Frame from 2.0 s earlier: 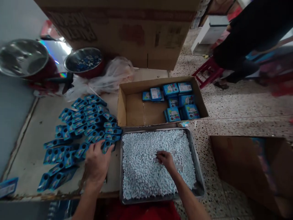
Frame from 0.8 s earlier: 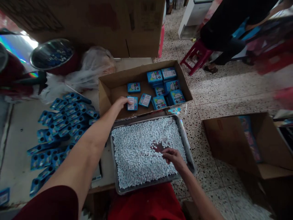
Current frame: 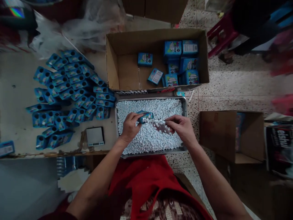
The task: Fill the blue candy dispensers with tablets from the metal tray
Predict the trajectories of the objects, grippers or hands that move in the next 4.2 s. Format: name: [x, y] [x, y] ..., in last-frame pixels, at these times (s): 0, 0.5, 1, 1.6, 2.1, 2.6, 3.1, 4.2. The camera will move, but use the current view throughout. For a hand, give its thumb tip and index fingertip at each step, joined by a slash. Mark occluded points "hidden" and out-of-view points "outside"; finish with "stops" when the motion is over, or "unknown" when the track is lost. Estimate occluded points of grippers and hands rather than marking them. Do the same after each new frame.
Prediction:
narrow metal scoop: [158, 122] [166, 127] [170, 109] [158, 120] [152, 125] [167, 127] [151, 125] [169, 128]
blue candy dispenser: [145, 116] [141, 119] [140, 121] [132, 127] [138, 126] [132, 125] [130, 130] [136, 126]
left hand: [140, 122]/[143, 115] [140, 125]/[146, 116] [134, 124]/[145, 120] [133, 130]/[132, 124] [139, 129]/[138, 124] [137, 129]/[133, 122] [131, 132]/[130, 127] [139, 130]/[135, 122]
right hand: [166, 122]/[165, 122] [175, 127]/[172, 126] [170, 107]/[170, 107] [164, 118]/[164, 117] [160, 124]/[155, 124] [171, 127]/[171, 127] [159, 125]/[158, 124] [174, 128]/[175, 128]

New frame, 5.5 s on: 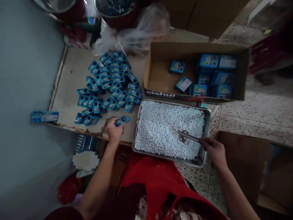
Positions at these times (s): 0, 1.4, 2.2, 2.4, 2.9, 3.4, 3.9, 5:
narrow metal scoop: [191, 137] [183, 132] [180, 123] [186, 128] [170, 120] [171, 120] [178, 126] [173, 125]
blue candy dispenser: [122, 121] hidden [121, 107] stops
blue candy dispenser: [177, 67] [170, 88] [168, 118] [164, 120] [148, 119] [152, 118] [156, 121] [156, 124]
left hand: [125, 123]/[121, 118] [166, 97]/[175, 80] [165, 123]/[168, 112] [157, 120]/[163, 116] [148, 122]/[145, 117] [148, 120]/[150, 116] [154, 124]/[154, 119] [153, 127]/[157, 121]
right hand: [202, 142]/[201, 143] [196, 136]/[193, 137] [184, 124]/[179, 123] [198, 132]/[195, 130] [174, 119]/[173, 120] [182, 121]/[180, 120] [192, 129]/[188, 127] [184, 126]/[181, 125]

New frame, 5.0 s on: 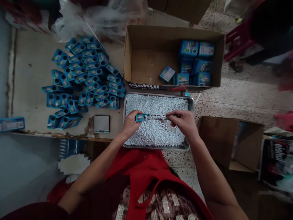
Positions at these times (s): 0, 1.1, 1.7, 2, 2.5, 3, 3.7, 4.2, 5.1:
narrow metal scoop: [158, 117] [159, 116] [152, 123] [171, 120] [168, 130] [159, 120] [167, 116] [158, 116] [173, 111]
blue candy dispenser: [141, 117] [135, 120] [140, 121] [115, 122] [82, 108] [83, 108] stops
blue candy dispenser: [167, 74] [167, 74] [167, 74] [167, 74] [167, 74] [169, 73] [144, 110] [139, 114] [143, 107]
left hand: [139, 121]/[143, 115] [136, 124]/[136, 117] [139, 125]/[140, 119] [115, 127]/[110, 121] [84, 107]/[76, 101] [166, 79]/[174, 68] [146, 114]/[145, 104] [141, 116]/[139, 111] [145, 111]/[143, 105]
right hand: [169, 116]/[166, 115] [164, 117]/[165, 117] [161, 123]/[156, 123] [180, 122]/[178, 120] [172, 130]/[171, 131] [166, 121]/[165, 122] [179, 116]/[178, 116] [165, 115]/[164, 115] [179, 111]/[178, 112]

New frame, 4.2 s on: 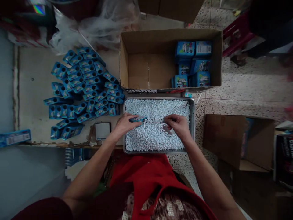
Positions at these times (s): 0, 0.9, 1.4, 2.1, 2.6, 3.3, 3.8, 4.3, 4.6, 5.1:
narrow metal scoop: [157, 121] [173, 113] [169, 118] [163, 120] [175, 130] [165, 118] [164, 120] [164, 124] [163, 120] [163, 123]
blue candy dispenser: [138, 120] [143, 112] [146, 116] [147, 119] [143, 125] [145, 118] [144, 117] [148, 116] [142, 120] [135, 124]
left hand: [140, 122]/[138, 116] [145, 116]/[142, 110] [148, 119]/[147, 113] [146, 122]/[147, 117] [145, 127]/[142, 121] [147, 122]/[146, 115] [146, 122]/[144, 116] [152, 120]/[149, 114] [143, 124]/[143, 118] [138, 127]/[134, 121]
right hand: [165, 120]/[163, 119] [180, 114]/[179, 114] [177, 120]/[177, 119] [171, 119]/[165, 119] [179, 130]/[178, 129] [176, 117]/[174, 116] [178, 121]/[172, 119] [170, 122]/[169, 122] [174, 120]/[172, 119] [174, 124]/[169, 122]

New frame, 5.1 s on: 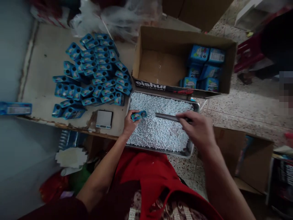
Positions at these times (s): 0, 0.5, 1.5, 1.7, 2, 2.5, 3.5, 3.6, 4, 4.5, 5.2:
narrow metal scoop: [169, 117] [176, 133] [179, 129] [179, 119] [171, 114] [189, 133] [162, 114] [163, 114] [185, 119] [156, 115] [176, 123]
blue candy dispenser: [139, 116] [116, 101] stops
blue candy dispenser: [190, 83] [190, 83] [170, 82] [160, 101] [158, 108] [146, 117] [146, 114] [146, 114] [141, 113] [136, 117] [139, 118]
left hand: [141, 119]/[138, 113] [122, 105]/[114, 103] [173, 88]/[183, 72] [159, 105]/[171, 89] [157, 115]/[165, 98] [146, 122]/[150, 109] [145, 117]/[145, 111] [146, 116]/[146, 111] [141, 116]/[139, 110] [135, 120]/[135, 114] [140, 121]/[139, 115]
right hand: [180, 119]/[175, 117] [182, 136]/[180, 136] [190, 132]/[186, 132] [194, 123]/[191, 123] [178, 115]/[173, 114] [196, 136]/[195, 135] [171, 114]/[166, 113] [171, 115]/[165, 113] [190, 119]/[188, 119] [165, 114]/[164, 113] [185, 125]/[183, 124]

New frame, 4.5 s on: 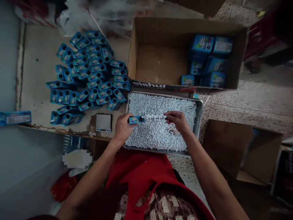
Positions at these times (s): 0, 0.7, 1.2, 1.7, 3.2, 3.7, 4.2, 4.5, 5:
narrow metal scoop: [156, 117] [178, 125] [164, 125] [156, 127] [171, 127] [180, 119] [185, 122] [196, 130] [159, 120]
blue candy dispenser: [136, 120] [139, 121] [136, 122] [140, 121] [107, 100] hidden hidden hidden hidden
blue candy dispenser: [187, 81] [187, 81] [187, 81] [187, 81] [187, 81] [187, 81] [190, 81] [183, 63] [141, 102]
cluster of blue candy dispensers: [88, 75] [88, 75] [88, 75] [88, 75] [91, 81] [86, 66] [87, 68] stops
left hand: [135, 123]/[134, 117] [139, 125]/[138, 118] [136, 125]/[135, 119] [137, 125]/[137, 120] [124, 97]/[111, 98] [132, 74]/[110, 59] [195, 84]/[191, 75] [184, 70]/[180, 58] [140, 108]/[133, 103]
right hand: [166, 116]/[164, 115] [187, 127]/[185, 126] [172, 126]/[172, 125] [166, 128]/[161, 126] [178, 133]/[178, 133] [177, 125]/[173, 123] [189, 130]/[186, 129] [209, 134]/[202, 132] [162, 120]/[159, 120]

